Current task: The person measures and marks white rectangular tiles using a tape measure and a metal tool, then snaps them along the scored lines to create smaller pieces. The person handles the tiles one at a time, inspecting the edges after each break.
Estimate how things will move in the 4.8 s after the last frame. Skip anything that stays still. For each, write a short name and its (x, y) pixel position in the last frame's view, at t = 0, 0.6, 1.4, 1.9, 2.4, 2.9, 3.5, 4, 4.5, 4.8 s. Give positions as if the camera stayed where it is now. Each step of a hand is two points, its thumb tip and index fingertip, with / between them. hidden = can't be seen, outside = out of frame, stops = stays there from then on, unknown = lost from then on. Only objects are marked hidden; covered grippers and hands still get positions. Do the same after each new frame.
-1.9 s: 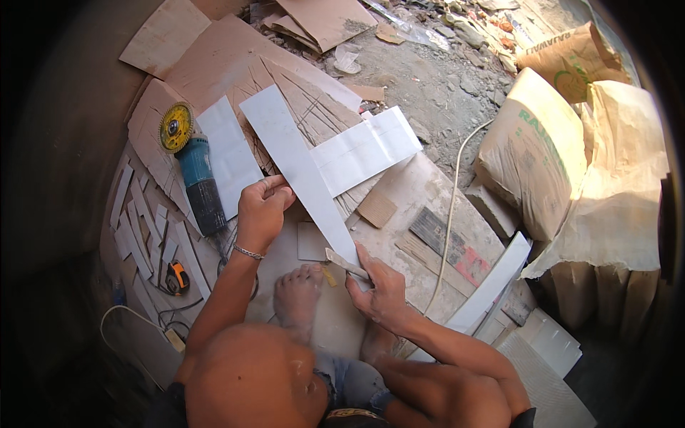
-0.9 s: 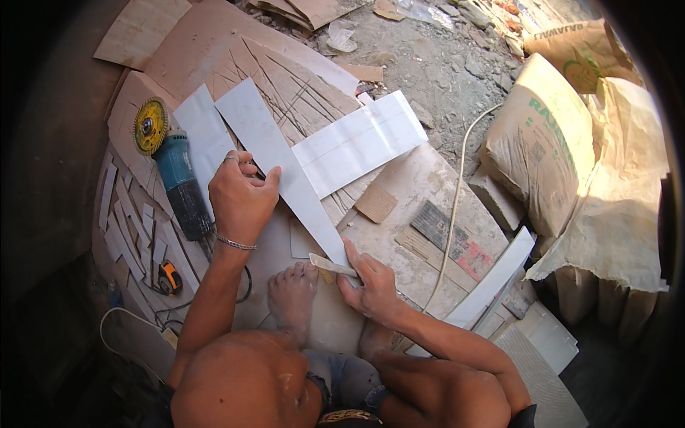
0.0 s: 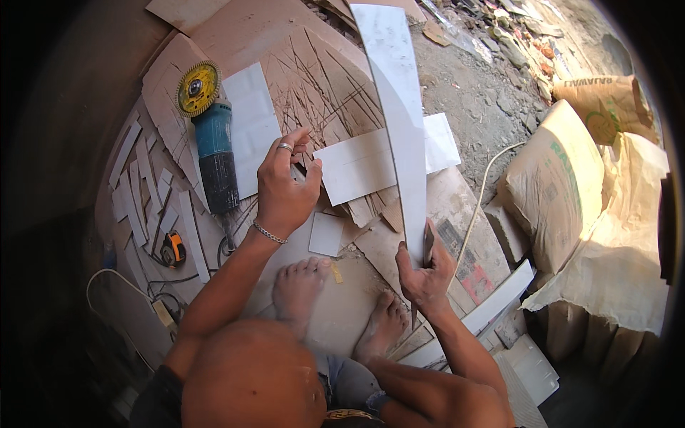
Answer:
long white tile strip: (407, 144) (493, 228) (467, 246) (422, 244) stops
orange and black tape measure: (172, 249) (172, 249) (175, 241) (190, 295) (357, 267) (292, 272) (287, 259) (280, 257) (284, 260) (289, 262)
flat metal scoring tool: (427, 248) (477, 298) (469, 284) (452, 223) (384, 212) (322, 169) (317, 159) (318, 156) (359, 174) (378, 192)
left hand: (314, 161)/(305, 130) (357, 223)/(332, 171) (181, 248)/(159, 232) (202, 311)/(194, 269) (361, 294)/(346, 255) (308, 248)/(323, 239) (323, 215)/(318, 236) (317, 211)/(300, 232) stops
right hand: (404, 247)/(425, 215) (457, 297)/(468, 286) (455, 285)/(472, 278) (394, 237)/(400, 217) (366, 266)/(362, 249) (349, 191)/(347, 189) (340, 182)/(339, 180) (339, 177)/(334, 179) (367, 183)/(365, 186) (389, 202)/(384, 197)

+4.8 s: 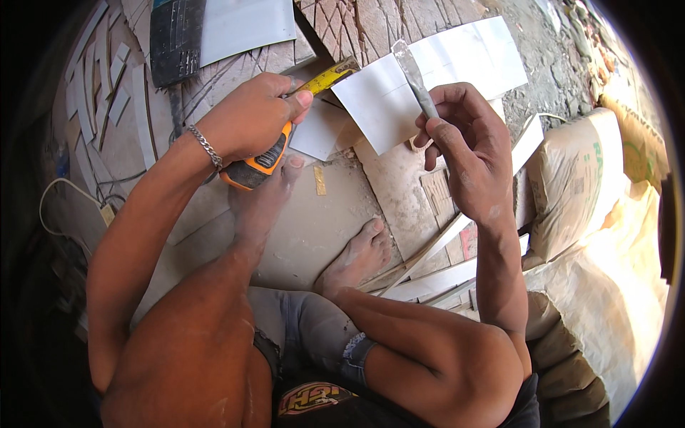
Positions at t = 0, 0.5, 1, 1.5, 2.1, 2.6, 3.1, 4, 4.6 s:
white rectangular tile: (433, 75) (433, 75) (433, 75) (433, 75) (441, 64) (462, 47) (477, 53) (453, 87) (396, 78)
orange and black tape measure: (258, 160) (262, 154) (262, 160) (263, 152) (264, 162) (247, 150) (262, 148) (275, 172) (269, 213)
flat metal scoring tool: (420, 91) (407, 97) (409, 96) (423, 100) (418, 88) (392, 46) (403, 48) (476, 150) (404, 17)
left hand: (312, 96)/(289, 122) (320, 96)/(297, 124) (328, 119)/(313, 142) (342, 113)/(306, 146) (330, 114)/(314, 149) (312, 74)/(327, 124) (323, 97)/(317, 122) (336, 119)/(337, 142) (336, 189)/(317, 209)
right hand: (433, 111)/(424, 101) (412, 116)/(410, 105) (414, 117)/(411, 104) (408, 115)/(410, 104) (367, 104)/(374, 88) (366, 70)/(360, 64) (386, 65)/(388, 53) (439, 124)/(456, 115) (416, 50)/(400, 39)

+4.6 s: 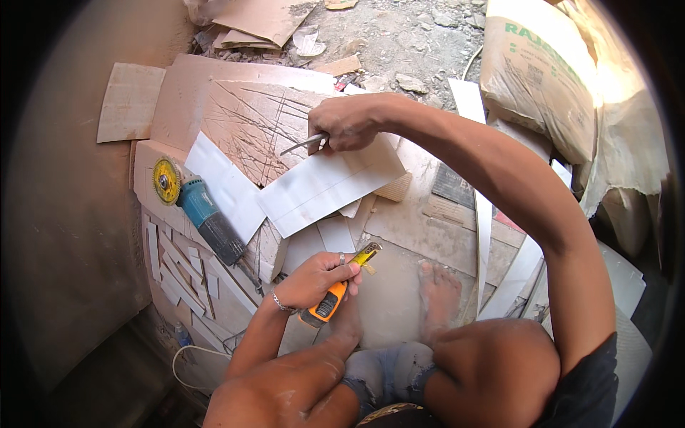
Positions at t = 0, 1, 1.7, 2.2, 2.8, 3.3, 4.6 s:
white rectangular tile: (332, 182) (321, 168) stops
orange and black tape measure: (325, 302) (336, 229) (311, 252) (319, 252) (319, 252) (329, 249) (338, 237)
flat metal scoring tool: (308, 142) (426, 157) (417, 145) (417, 137) (417, 147) stops
left hand: (356, 265)/(356, 284) (372, 181)/(371, 205) (348, 199)/(339, 230) (347, 196)/(340, 225) (348, 199)/(346, 226) (360, 185)/(349, 223) (366, 176)/(358, 211)
right hand: (331, 153)/(322, 153) (387, 160)/(392, 161) (380, 154)/(384, 154) (396, 146)/(411, 143) (386, 152)/(386, 155) (381, 152)/(382, 155) (388, 150)/(388, 152)

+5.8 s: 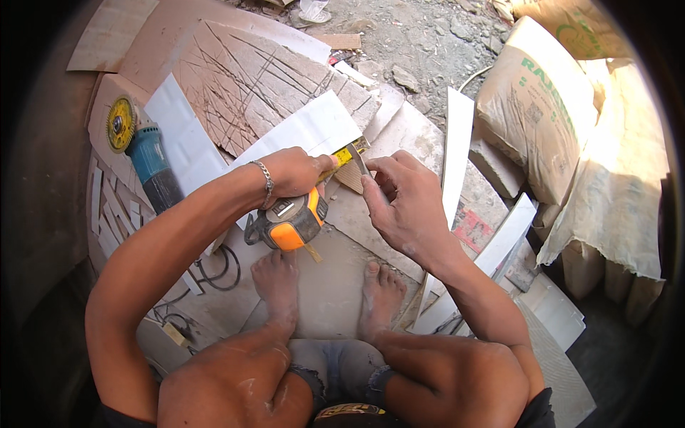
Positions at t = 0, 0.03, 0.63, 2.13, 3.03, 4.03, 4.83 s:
orange and black tape measure: (289, 220) (289, 221) (288, 219) (289, 217) (288, 216) (280, 214) (301, 273)
flat metal scoring tool: (362, 167) (359, 167) (352, 169) (351, 166) (352, 168) (345, 165) (429, 171)
left hand: (334, 158)/(316, 201) (334, 158)/(316, 200) (335, 159)/(313, 199) (336, 159)/(320, 195) (335, 159)/(318, 192) (327, 165)/(310, 189) (351, 218)/(330, 252)
right hand: (370, 181)/(370, 168) (367, 182)/(367, 169) (354, 182)/(357, 177) (354, 179)/(355, 178) (352, 178)/(349, 169) (350, 180)/(350, 179) (403, 174)/(412, 168)

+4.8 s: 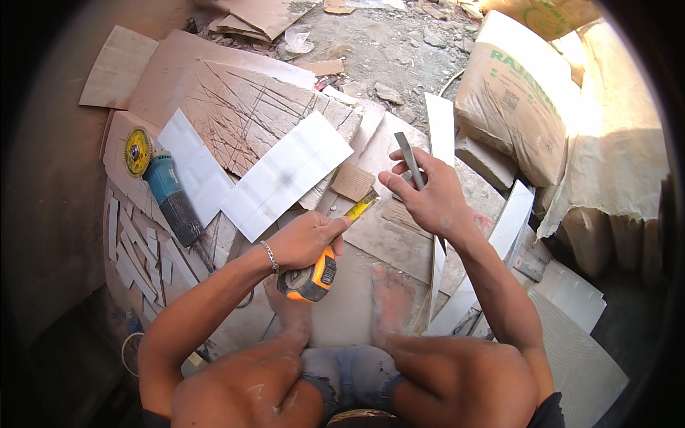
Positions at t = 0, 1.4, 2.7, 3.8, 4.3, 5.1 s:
long white tile strip: (442, 150) (442, 150) (442, 150) (442, 150) (440, 180) (450, 129)
white rectangular tile: (286, 175) (286, 175) (286, 175) (286, 175) (286, 175) (295, 154)
orange and black tape measure: (308, 277) (298, 283) (296, 284) (256, 295) (226, 315) (224, 311)
flat metal scoring tool: (413, 168) (403, 196) (388, 214) (453, 187) (449, 211) (520, 253)
left hand: (349, 222)/(334, 256) (301, 312)/(311, 267) (302, 314)/(311, 263) (271, 313)/(258, 277) (247, 339)/(224, 329) (293, 186)/(295, 124)
right hand: (390, 173)/(399, 168) (360, 214)/(369, 201) (348, 223)/(352, 225) (430, 196)/(443, 180) (429, 213)/(451, 199) (482, 230)/(510, 211)

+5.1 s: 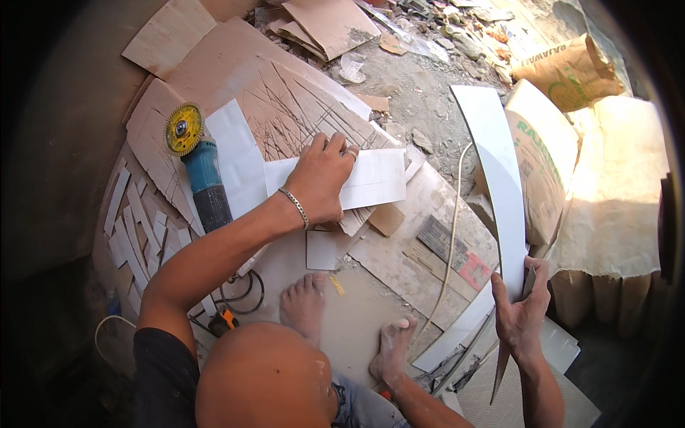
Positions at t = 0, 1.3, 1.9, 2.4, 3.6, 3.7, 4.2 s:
long white tile strip: (506, 198) (388, 183) (390, 180) (388, 162) stops
white rectangular tile: (351, 180) (301, 140) stops
flat metal scoring tool: (524, 294) (356, 254) (357, 257) (360, 263) stops
left hand: (334, 208)/(348, 150) (362, 141)/(369, 113) (362, 143)/(365, 111) (361, 146)/(360, 109) stops
right hand: (498, 274)/(521, 262) (342, 250)/(364, 233) stops

